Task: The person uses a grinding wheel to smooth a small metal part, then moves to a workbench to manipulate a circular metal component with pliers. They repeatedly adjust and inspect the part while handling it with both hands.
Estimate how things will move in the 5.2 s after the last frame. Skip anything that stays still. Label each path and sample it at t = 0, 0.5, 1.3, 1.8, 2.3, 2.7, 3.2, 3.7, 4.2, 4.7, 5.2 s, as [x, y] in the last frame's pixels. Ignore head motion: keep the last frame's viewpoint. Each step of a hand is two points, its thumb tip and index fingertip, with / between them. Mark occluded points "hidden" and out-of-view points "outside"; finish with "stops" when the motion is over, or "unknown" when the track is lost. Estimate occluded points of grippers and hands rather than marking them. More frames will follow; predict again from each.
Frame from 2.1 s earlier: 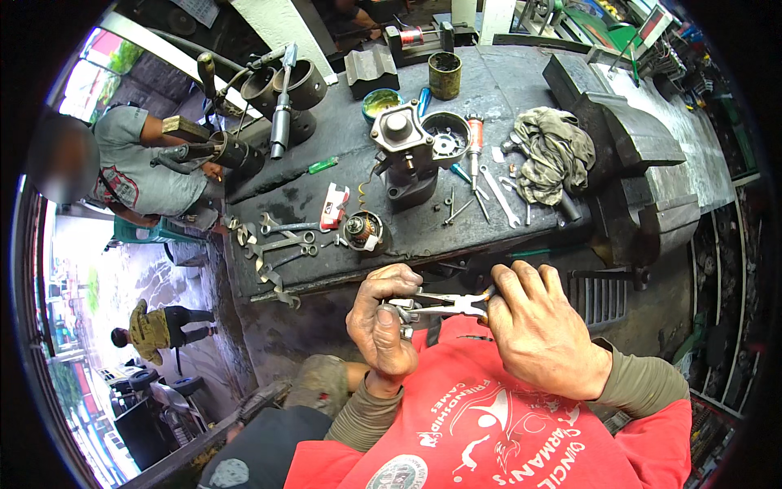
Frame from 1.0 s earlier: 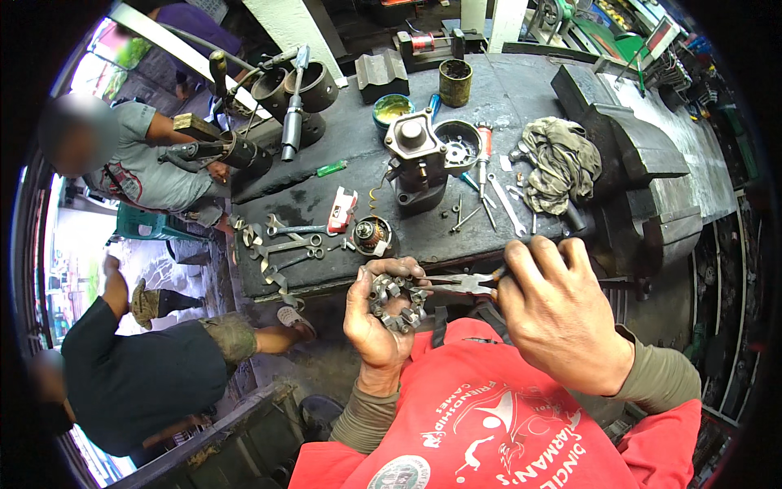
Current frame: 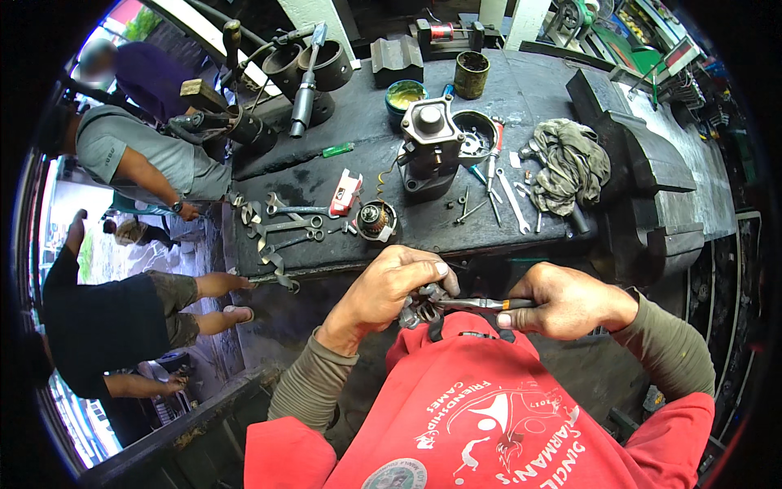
circular metal brush holder: [424, 307] [442, 312] [445, 322] [435, 324] [446, 320] [447, 305] [434, 311] [461, 309] [464, 296] [459, 298] [450, 292]
long-nose pliers: [484, 304] [493, 319] [486, 326] [491, 336] [490, 336] [484, 318] [485, 326] [495, 334] [496, 330] [493, 323] [496, 310]
left hand: [443, 266]/[449, 293] [462, 278]/[461, 303] [455, 283]/[449, 305] [463, 294]/[461, 319] [473, 284]/[473, 311] [456, 271]/[457, 295] [458, 274]/[460, 301] [488, 272]/[490, 299] [483, 256]/[490, 283] [476, 255]/[481, 280] [460, 251]/[468, 276]
right hand: [501, 325]/[518, 327] [505, 338]/[527, 345] [491, 343]/[514, 351] [493, 354]/[501, 361] [501, 350]/[507, 369] [490, 339]/[507, 355] [489, 342]/[501, 359] [514, 350]/[507, 376] [516, 344]/[521, 374] [506, 339]/[505, 365] [523, 340]/[531, 335]

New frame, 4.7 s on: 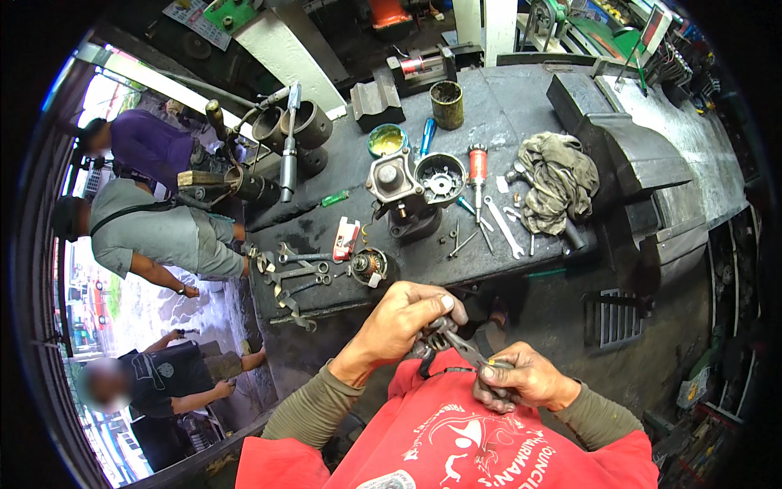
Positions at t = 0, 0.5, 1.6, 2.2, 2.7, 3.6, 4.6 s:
circular metal brush holder: [434, 337] [431, 331] [438, 340] [436, 353] [453, 345] [401, 322] [397, 334]
long-nose pliers: [473, 356] [481, 342] [474, 344] [484, 369] [492, 367] [442, 366] [452, 373]
left hand: [446, 298]/[457, 318] [437, 292]/[449, 314] [442, 305]/[448, 325] [458, 320]/[464, 342] [471, 311]/[479, 336] [388, 365]/[419, 290] [438, 360]/[419, 318]
right hand: [485, 370]/[487, 394] [507, 369]/[517, 363] [492, 364]/[503, 360] [497, 383]/[506, 402] [513, 380]/[519, 408] [471, 399]/[463, 428] [476, 391]/[480, 431]

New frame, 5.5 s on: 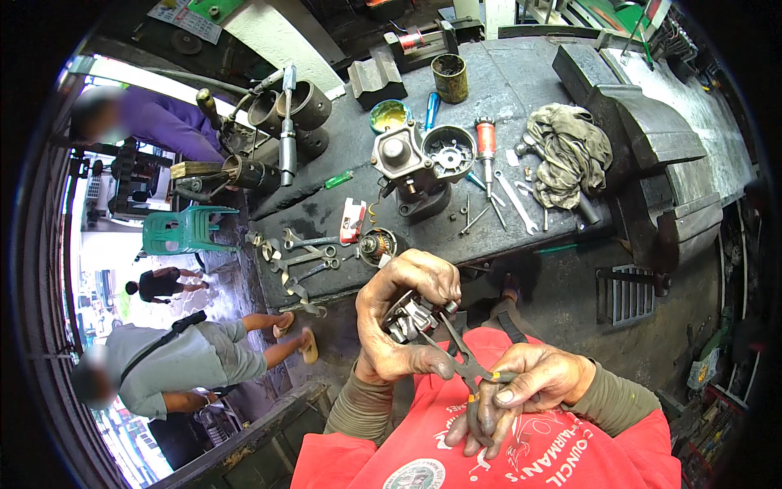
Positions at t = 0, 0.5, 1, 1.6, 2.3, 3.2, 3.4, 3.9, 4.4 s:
circular metal brush holder: [412, 318] [420, 321] [417, 331] [412, 326] [432, 352] [434, 333] [436, 329] [421, 323] [426, 310]
long-nose pliers: [469, 367] [475, 364] [474, 372] [514, 328] [476, 340] [482, 317] [483, 315] [505, 288] [479, 334]
left hand: [445, 392]/[437, 297] [463, 377]/[446, 304] [467, 362]/[449, 323] [450, 366]/[443, 300] [453, 376]/[461, 340] [458, 349]/[467, 311] [461, 347]/[465, 315] [402, 292]/[443, 289] [377, 271]/[428, 280]
right hand: [504, 394]/[490, 430] [507, 392]/[489, 421] [500, 390]/[502, 423] [551, 344]/[543, 308] [549, 325]/[548, 292] [537, 315]/[540, 268] [539, 310]/[543, 263] [534, 309]/[554, 303] [489, 375]/[487, 363]

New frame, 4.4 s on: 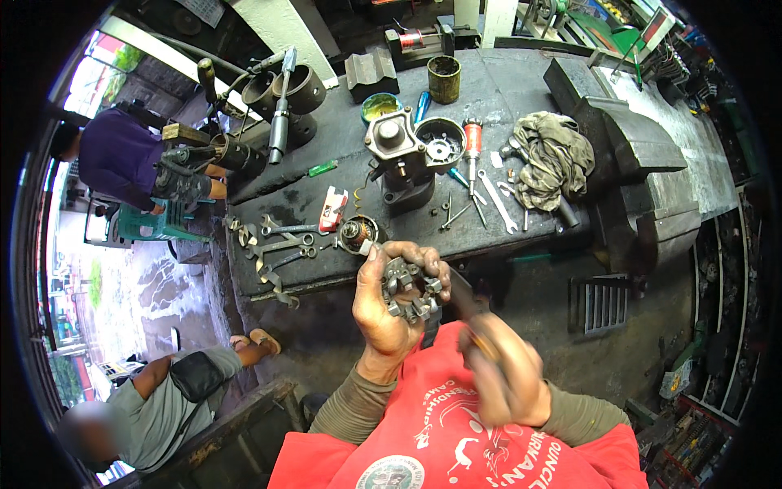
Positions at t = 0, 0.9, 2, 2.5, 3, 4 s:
circular metal brush holder: [411, 291] [401, 293] [421, 308] [389, 285] [414, 307] [420, 317]
long-nose pliers: [469, 312] [462, 306] [508, 190] stops
left hand: [363, 249]/[414, 261] [348, 260]/[404, 266] [377, 258]/[431, 237] [356, 254]/[385, 229] [380, 291]/[420, 261] [405, 295]/[422, 293]
right hand: [477, 357]/[474, 346] [468, 327]/[460, 348] [431, 310]/[410, 272] [447, 286]/[444, 228] [437, 325]/[421, 285] [440, 213]/[448, 198]

